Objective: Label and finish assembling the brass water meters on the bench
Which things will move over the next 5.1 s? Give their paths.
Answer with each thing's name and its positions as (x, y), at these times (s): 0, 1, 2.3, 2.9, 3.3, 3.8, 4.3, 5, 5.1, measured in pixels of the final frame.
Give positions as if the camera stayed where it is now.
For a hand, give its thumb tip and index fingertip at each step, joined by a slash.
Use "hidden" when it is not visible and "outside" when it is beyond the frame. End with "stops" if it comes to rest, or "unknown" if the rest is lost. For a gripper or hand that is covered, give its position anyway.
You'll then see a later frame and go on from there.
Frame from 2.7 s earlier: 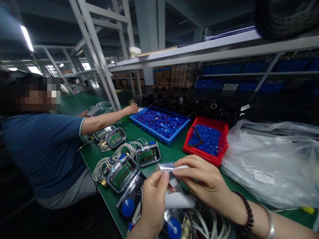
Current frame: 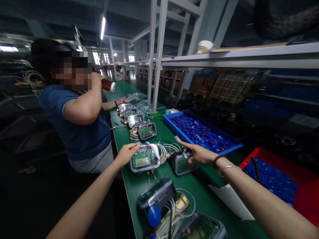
white label backing sheet: (231, 200) (231, 200) (231, 200) (231, 200) (231, 200) (234, 195) (230, 191) (242, 206) (241, 206)
water meter with exposed circuit board: (145, 158) (150, 153) stops
water meter with exposed circuit board: (185, 163) (178, 148) stops
brass water meter with blue cap: (157, 198) (169, 199) (161, 194) (162, 195) (168, 196) (180, 173) (184, 176) (179, 177) (179, 177)
small silver label: (177, 139) (189, 157) (169, 190) (168, 192) (172, 193) hidden hidden hidden hidden
left hand: (142, 146)/(142, 147) (177, 208)/(174, 175) (158, 207)/(157, 177) (159, 207)/(158, 179) (162, 212)/(164, 184) (181, 174)/(182, 155) (193, 172)/(192, 162) (258, 218)/(241, 200) (256, 212)/(238, 198)
right hand: (191, 161)/(177, 141) (193, 160)/(191, 161) (170, 183)/(168, 168) (171, 186)/(164, 168) (166, 194)/(163, 163) (253, 195)/(246, 189) (246, 198)/(240, 189) (284, 217)/(271, 192) (286, 218)/(277, 193)

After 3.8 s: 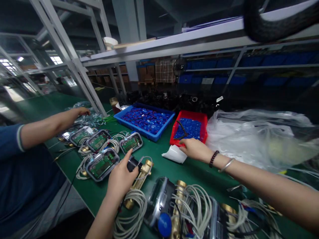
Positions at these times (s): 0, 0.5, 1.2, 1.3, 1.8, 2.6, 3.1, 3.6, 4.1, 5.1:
white label backing sheet: (175, 154) (168, 154) (162, 163) (161, 163) (165, 176) (155, 159) (155, 161) (155, 161) (160, 165) (172, 158)
brass water meter with blue cap: (132, 166) (134, 167) (126, 171) stops
small silver label: hidden hidden hidden hidden hidden hidden hidden (161, 139) (164, 140) (167, 123)
left hand: (134, 166)/(131, 149) (142, 157)/(141, 149) (167, 166)/(164, 159) (165, 164)/(163, 159) (165, 175)/(166, 155) (162, 158)/(159, 151) (152, 152)/(151, 163) (155, 152)/(159, 156) (161, 153)/(161, 159) (176, 189)/(172, 173)
right hand: (180, 148)/(177, 146) (175, 153)/(172, 149) (175, 156)/(170, 145) (175, 156)/(171, 144) (170, 161)/(162, 145) (169, 155)/(164, 148) (171, 158)/(166, 156) (166, 162)/(161, 146) (169, 160)/(164, 147) (171, 150)/(166, 129)

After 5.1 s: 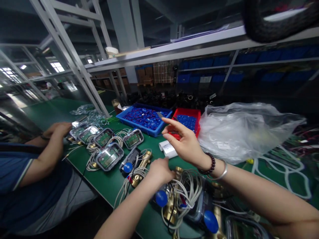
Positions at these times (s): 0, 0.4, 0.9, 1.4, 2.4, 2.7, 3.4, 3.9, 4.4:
brass water meter with blue cap: (162, 184) (148, 192) (149, 198) (149, 198) (155, 176) (152, 177) stops
brass water meter with blue cap: (200, 204) (200, 204) (200, 204) (200, 204) (200, 204) (207, 211) (206, 207) (198, 214) (195, 212)
small silver label: (160, 116) hidden hidden hidden hidden (202, 134) (221, 167) (203, 207) (198, 206)
small silver label: hidden (160, 168) (151, 195) (151, 194) hidden hidden hidden hidden hidden
left hand: (173, 172)/(170, 161) (146, 198)/(133, 176) (148, 207)/(133, 188) (148, 206)/(135, 186) (164, 162)/(164, 150) (219, 201)/(208, 173) (202, 206)/(199, 181) (195, 226)/(181, 207) (198, 228)/(182, 204)
right hand: (165, 135)/(160, 120) (163, 165)/(154, 142) (154, 187)/(140, 160) (155, 185)/(141, 162) (197, 159)/(189, 141) (207, 151)/(200, 135) (226, 163)/(221, 163) (202, 198)/(188, 177) (197, 197)/(187, 179)

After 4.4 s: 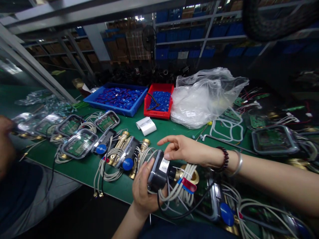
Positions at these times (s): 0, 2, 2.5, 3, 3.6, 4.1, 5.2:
water meter with exposed circuit board: (80, 143) (80, 143) (76, 144) (70, 142) stops
brass water meter with blue cap: (104, 142) (104, 142) (104, 142) (102, 145) (89, 144) stops
brass water meter with blue cap: (128, 153) (128, 153) (128, 153) (128, 153) (128, 153) (111, 150) (109, 149)
brass water meter with blue cap: (159, 171) hidden hidden (161, 155) (137, 160) stops
brass water meter with blue cap: (210, 198) (210, 198) (210, 198) (210, 198) (210, 198) (207, 190) (177, 171)
left hand: (164, 181)/(148, 168) (84, 157)/(82, 147) (88, 148)/(87, 137) (107, 154)/(104, 143) (91, 153)/(88, 146) (111, 170)/(107, 159) (142, 124)/(142, 118)

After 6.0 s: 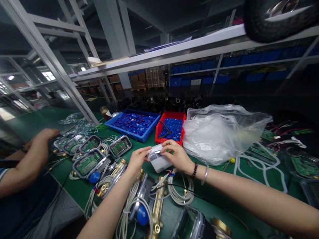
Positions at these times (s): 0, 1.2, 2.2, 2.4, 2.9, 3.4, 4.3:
brass water meter with blue cap: (192, 224) (192, 224) outside outside outside outside (189, 235)
small silver label: hidden (153, 135) (211, 161) (220, 168) hidden hidden (243, 169)
small silver label: hidden hidden hidden (222, 223) outside outside hidden
left hand: (150, 152)/(152, 149) (154, 150)/(154, 146) outside/(200, 209) outside outside outside outside/(192, 216)
right hand: (162, 152)/(160, 154) (156, 149)/(149, 140) (217, 199)/(204, 161) (235, 225)/(216, 170) outside/(172, 190) outside/(166, 196) (249, 211)/(235, 168)

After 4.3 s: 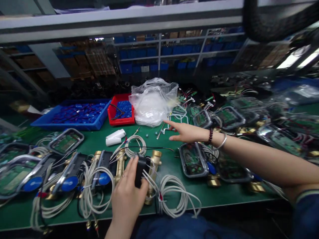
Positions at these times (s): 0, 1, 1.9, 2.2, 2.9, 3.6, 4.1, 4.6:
white label backing sheet: (116, 137) (116, 137) (116, 137) (116, 137) (116, 137) (116, 137) (116, 140) (130, 116)
brass water meter with blue cap: (194, 160) (184, 166) (182, 175) (183, 175) (186, 166) (172, 154) (167, 155) (167, 155)
small silver label: (165, 119) (192, 143) (188, 175) (187, 175) (183, 164) hidden hidden hidden
left hand: (139, 176)/(137, 156) (184, 176)/(183, 151) (182, 199)/(179, 178) (182, 198)/(179, 177) (180, 183)/(177, 166) (175, 162)/(173, 147) (112, 138)/(109, 138) (111, 96)/(115, 100)
right hand: (170, 140)/(163, 122) (195, 181)/(191, 150) (182, 166)/(169, 150) (181, 164)/(169, 150) (180, 151)/(172, 129) (216, 157)/(211, 148) (196, 140)/(190, 132) (140, 135)/(137, 128)

